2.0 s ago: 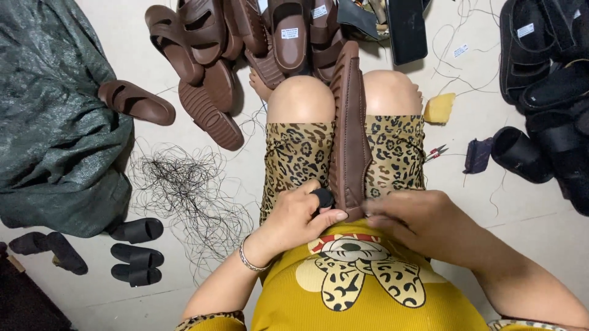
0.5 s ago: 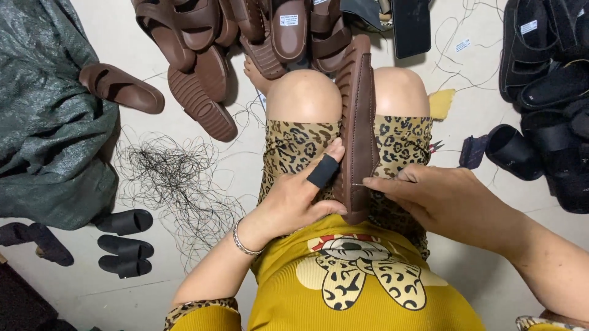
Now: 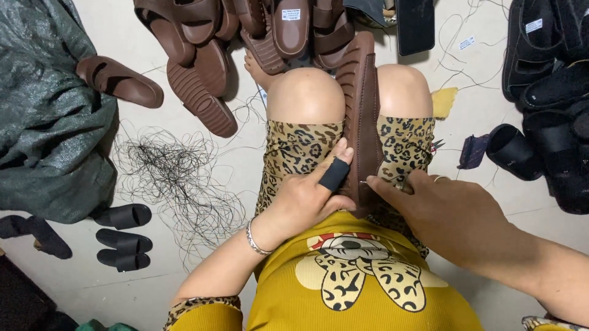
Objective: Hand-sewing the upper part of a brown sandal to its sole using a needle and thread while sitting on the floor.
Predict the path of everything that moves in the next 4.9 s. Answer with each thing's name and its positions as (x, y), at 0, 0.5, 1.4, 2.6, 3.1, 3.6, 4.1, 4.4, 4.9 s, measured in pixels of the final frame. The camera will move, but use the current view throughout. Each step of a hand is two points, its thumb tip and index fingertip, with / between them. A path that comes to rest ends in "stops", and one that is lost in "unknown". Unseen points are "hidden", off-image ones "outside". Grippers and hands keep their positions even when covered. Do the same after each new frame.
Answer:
sewing awl needle: (375, 184) (365, 180) (420, 197) (407, 190) (401, 199) (394, 211) (478, 150) (374, 180) (379, 175)
left hand: (356, 204)/(347, 151) (358, 203)/(347, 149) (340, 190)/(339, 161) (314, 176)/(318, 162) (301, 184)/(311, 163) (343, 214)/(303, 213) (236, 162)/(222, 140) (349, 209)/(343, 139) (359, 202)/(341, 138)
right hand: (417, 210)/(377, 181) (364, 185)/(356, 162) (403, 214)/(396, 217) (409, 189)/(398, 172) outside (396, 212)/(376, 216) (470, 149)/(474, 118) (399, 195)/(371, 173) (412, 197)/(374, 170)

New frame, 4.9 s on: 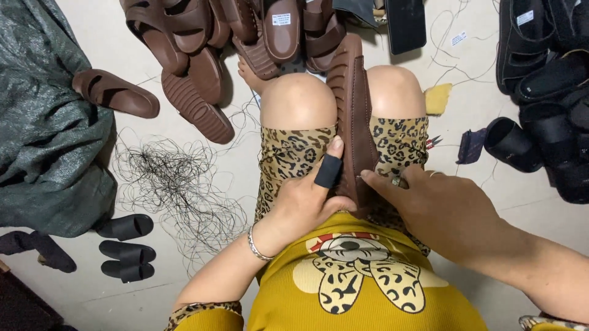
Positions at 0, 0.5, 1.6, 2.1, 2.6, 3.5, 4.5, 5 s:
sewing awl needle: (375, 179) (372, 178) (370, 180) (362, 179) (398, 186) (365, 180) (398, 183) (373, 179)
left hand: (356, 207)/(335, 145) (320, 181)/(318, 160) (345, 195)/(340, 160) (337, 191)/(342, 161) (335, 190)/(324, 152) (325, 180)/(327, 150) (165, 159)/(137, 147) (348, 202)/(329, 214)
right hand: (409, 201)/(369, 175) (375, 182)/(369, 165) (403, 192)/(370, 179) (365, 188)/(357, 165) (416, 198)/(395, 179) (364, 186)/(361, 159) (412, 194)/(387, 166) (405, 197)/(372, 178)

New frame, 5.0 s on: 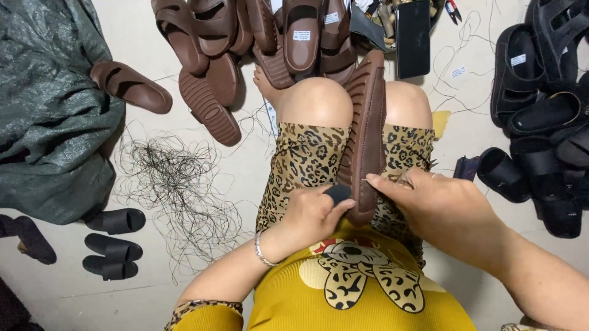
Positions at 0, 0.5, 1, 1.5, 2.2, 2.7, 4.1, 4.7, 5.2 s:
brown sandal: (364, 136) (363, 167) (364, 171) (361, 172) (360, 168) (352, 183) (371, 182) (367, 177) (362, 177)
sewing awl needle: (377, 182) (382, 211) (375, 221) (404, 230) (398, 236) (536, 215) (382, 230) (377, 226) (365, 225)
thin sewing thread: hidden hidden hidden (379, 217) (368, 214) (364, 212) hidden hidden hidden
left hand: (352, 202)/(333, 213) (328, 231)/(332, 230) (352, 228)/(352, 217) (355, 234)/(337, 176) (372, 235)/(339, 172) (356, 245)/(332, 188) (336, 212)/(323, 161) (359, 242)/(354, 177) (356, 244)/(348, 176)
right hand: (406, 201)/(377, 180) (378, 213)/(376, 195) (376, 227)/(374, 213) (394, 241)/(388, 240) (400, 241)/(394, 235) (580, 181)/(570, 186) (400, 249)/(377, 221) (410, 255)/(374, 223) (368, 229)/(368, 226)

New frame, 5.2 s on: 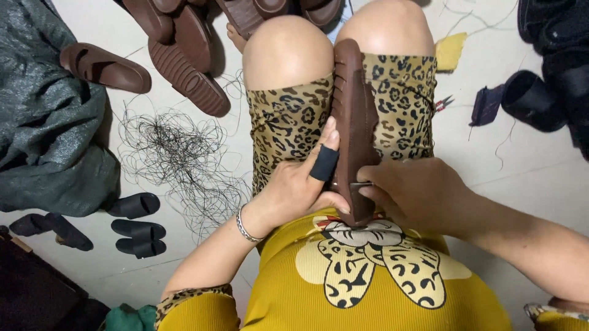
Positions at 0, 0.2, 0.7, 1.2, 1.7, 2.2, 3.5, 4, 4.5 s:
brown sandal: (353, 132) (358, 132) (358, 133) (356, 131) (361, 135) (372, 137) (358, 116) (358, 116) (363, 110)
sewing awl needle: (364, 185) (375, 187) (374, 185) (363, 183) (387, 187) (429, 182) (436, 172) (390, 173) (394, 170)
thin sewing thread: hidden hidden hidden hidden hidden hidden (372, 174) (382, 157) hidden
left hand: (352, 209)/(334, 134) (356, 209)/(340, 134) (354, 209)/(339, 131) (341, 200)/(328, 153) (335, 197)/(336, 195) (265, 171)/(261, 148) (260, 163)/(237, 187) (185, 130)/(161, 129) (353, 188)/(340, 123)
right hand: (367, 189)/(368, 185) (382, 200)/(369, 169) (389, 198)/(366, 170) (365, 194)/(363, 166) (402, 206)/(379, 170) (442, 195)/(409, 171) (423, 183)/(414, 154) (404, 182)/(381, 164) (404, 184)/(377, 165)

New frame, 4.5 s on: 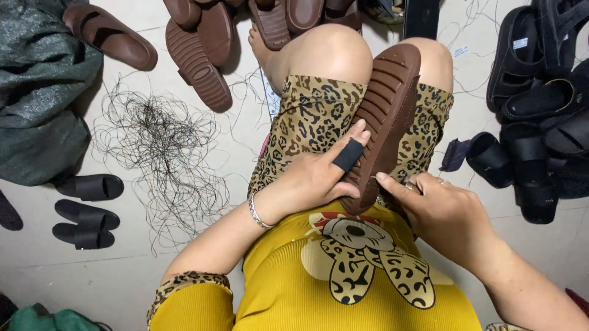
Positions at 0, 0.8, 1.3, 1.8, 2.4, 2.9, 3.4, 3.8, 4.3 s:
brown sandal: (381, 127) (382, 127) (378, 130) (377, 128) (365, 144) (368, 154) (380, 141) (380, 141) (374, 144)
sewing awl needle: (398, 185) (392, 177) (447, 202) (429, 195) (426, 188) (439, 199) (420, 197) (405, 196) (385, 194)
thin sewing thread: hidden hidden (399, 189) (389, 185) (382, 181) hidden hidden hidden hidden
left hand: (360, 195)/(363, 133) (346, 192)/(351, 188) (359, 183)/(350, 151) (380, 202)/(354, 127) (371, 210)/(345, 139) (342, 209)/(353, 211) (299, 46)/(323, 58) (268, 100)/(260, 75) (359, 209)/(364, 133)
right hand: (403, 199)/(384, 178) (388, 183)/(391, 167) (449, 202)/(433, 179) (403, 198)/(405, 185) (415, 178)/(414, 174) (426, 193)/(425, 168) (441, 185)/(435, 217) (435, 190)/(423, 170) (397, 217)/(377, 188)

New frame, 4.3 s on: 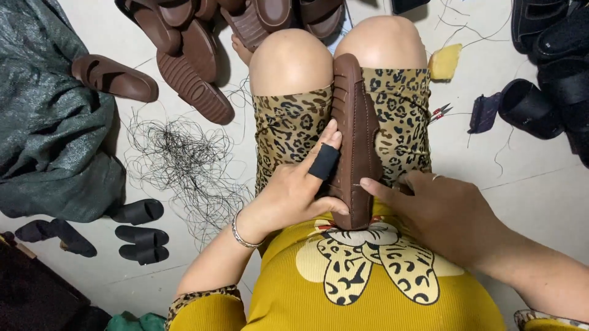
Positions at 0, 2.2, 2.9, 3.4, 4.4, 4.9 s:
sewing awl needle: (379, 188) (399, 207) hidden hidden (375, 178) (368, 174)
right hand: (399, 210)/(368, 185) (401, 213)/(398, 210) (580, 87)/(578, 83) (404, 207)/(391, 219) (403, 206)/(368, 174) (366, 182)/(361, 153)

